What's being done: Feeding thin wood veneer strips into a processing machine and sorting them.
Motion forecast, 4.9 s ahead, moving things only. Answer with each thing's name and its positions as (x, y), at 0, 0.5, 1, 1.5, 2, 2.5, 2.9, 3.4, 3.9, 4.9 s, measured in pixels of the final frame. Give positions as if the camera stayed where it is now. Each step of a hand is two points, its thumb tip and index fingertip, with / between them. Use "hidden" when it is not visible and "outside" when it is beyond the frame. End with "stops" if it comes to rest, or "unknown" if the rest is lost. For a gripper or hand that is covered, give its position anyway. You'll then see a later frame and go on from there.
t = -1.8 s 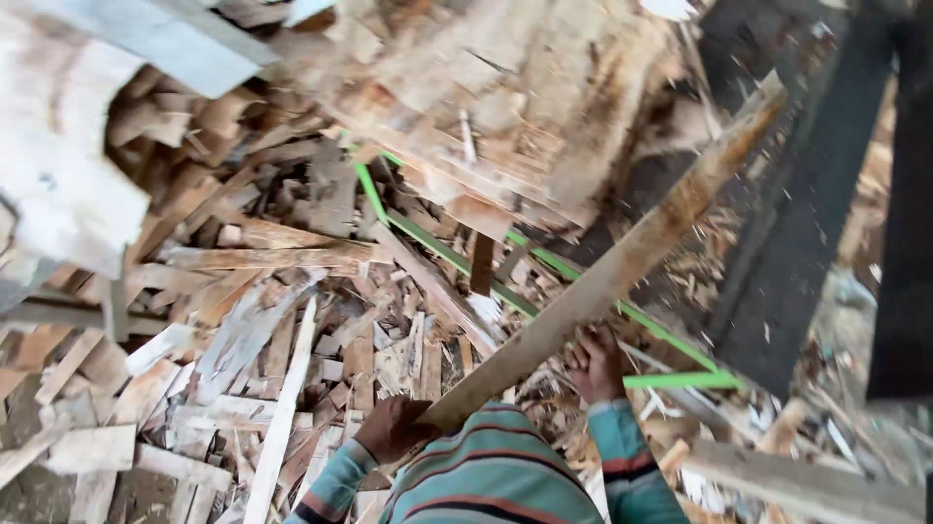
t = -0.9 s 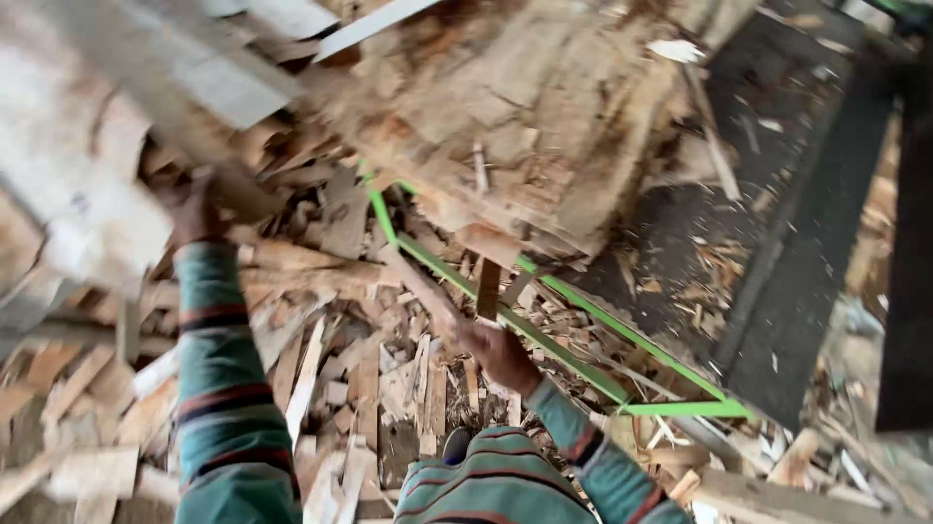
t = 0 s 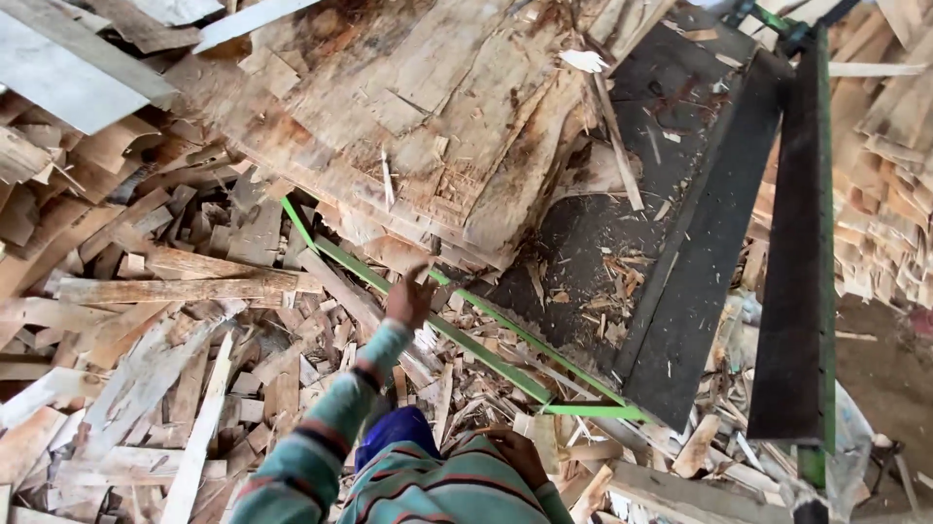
long veneer strip, pale on one side and brown on the other: (434, 47) (434, 47) outside (498, 12) (510, 29) outside (532, 139) (602, 165) (725, 356) (758, 354)
left hand: (438, 286)/(427, 268) (471, 168)/(454, 147) (470, 160)/(466, 166) (460, 170)/(431, 143) (456, 171)/(422, 147) (473, 152)/(475, 156) (494, 353)/(502, 347) (534, 370)/(538, 361) (565, 447)/(566, 438) (575, 485)/(573, 474)
right hand: (601, 306)/(594, 302) (670, 219)/(661, 221) (499, 403)/(500, 395) (508, 331)/(511, 325) (484, 340)/(484, 334) (500, 328)/(497, 322) (534, 308)/(521, 303) (560, 363)/(581, 343) (595, 451)/(608, 437) outside

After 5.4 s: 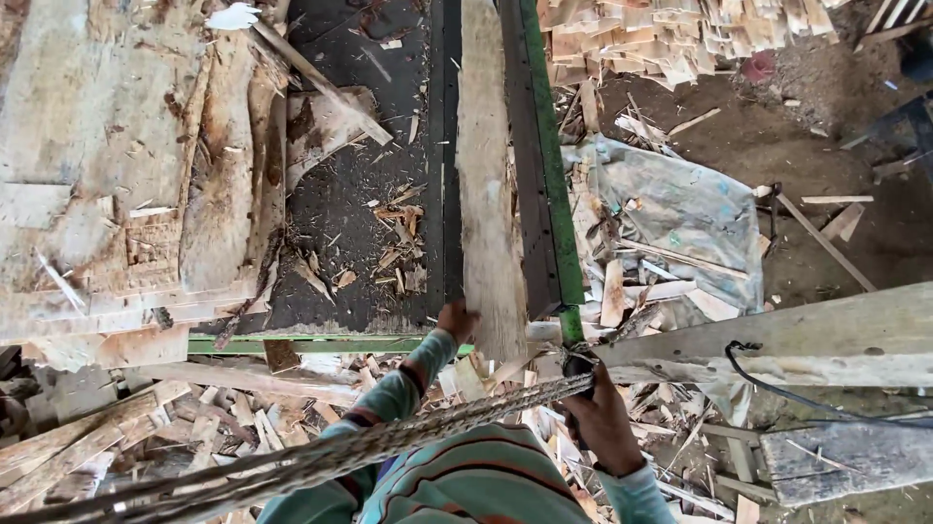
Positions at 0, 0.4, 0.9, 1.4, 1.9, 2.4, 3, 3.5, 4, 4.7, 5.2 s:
long veneer strip, pale on one side and brown on the other: (487, 167) (491, 173) (475, 165) (438, 177) (428, 152) (469, 180) (484, 171) (472, 172) (485, 170) (422, 217) (315, 262)
green and black cutter blade lever: (539, 160) (545, 170) (522, 175) (528, 167) (530, 163) (537, 159) (537, 163) (528, 170) (525, 183) (518, 181) (519, 177)
left hand: (481, 316)/(482, 315) (483, 302)/(477, 301) (471, 303)/(466, 302) (435, 356)/(400, 318) (409, 332)/(407, 318) (457, 338)/(448, 313) (477, 327)/(464, 300) (468, 318)/(454, 292) (471, 315)/(461, 289) (365, 400)/(362, 364) (281, 400)/(297, 395)
right hand: (567, 389)/(569, 384) (569, 387)/(574, 378) (532, 387)/(541, 370) (540, 391)/(558, 369) (552, 389)/(563, 384) (556, 385)/(565, 376) (559, 382)/(569, 366) (558, 390)/(569, 365) (512, 393)/(526, 376) (527, 387)/(541, 379) (544, 392)/(534, 382)

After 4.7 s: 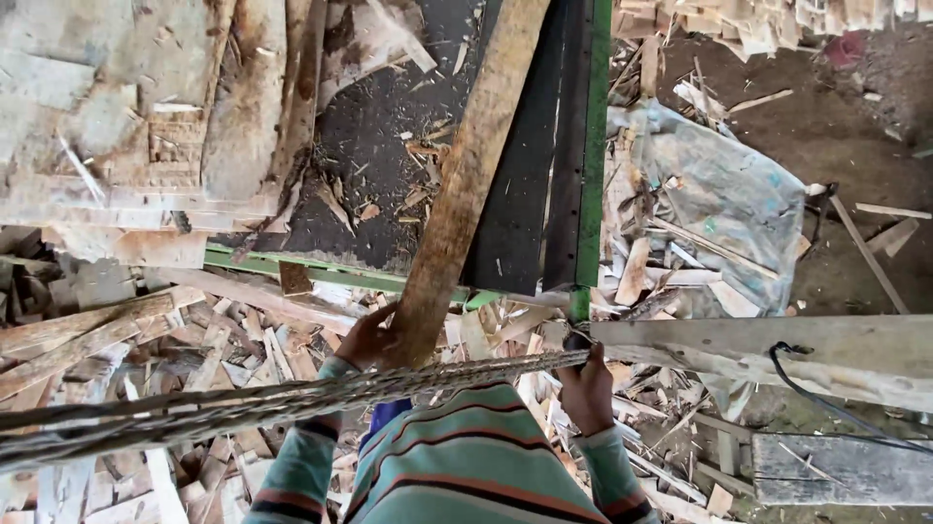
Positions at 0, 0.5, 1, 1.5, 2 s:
long veneer strip, pale on one side and brown on the other: (475, 160) (358, 190) (265, 213) (203, 185) (240, 150)
green and black cutter blade lever: (583, 138) (582, 133) (594, 116) (615, 147) (620, 163)
left hand: (390, 337)/(391, 302) (311, 322)/(324, 320) (203, 267)/(209, 258) (97, 178)/(81, 176) (120, 137)/(101, 130)
right hand: (561, 354)/(575, 349) (581, 363)/(573, 352) (587, 358)/(583, 348) (595, 370)/(613, 350) (605, 366)/(607, 348)

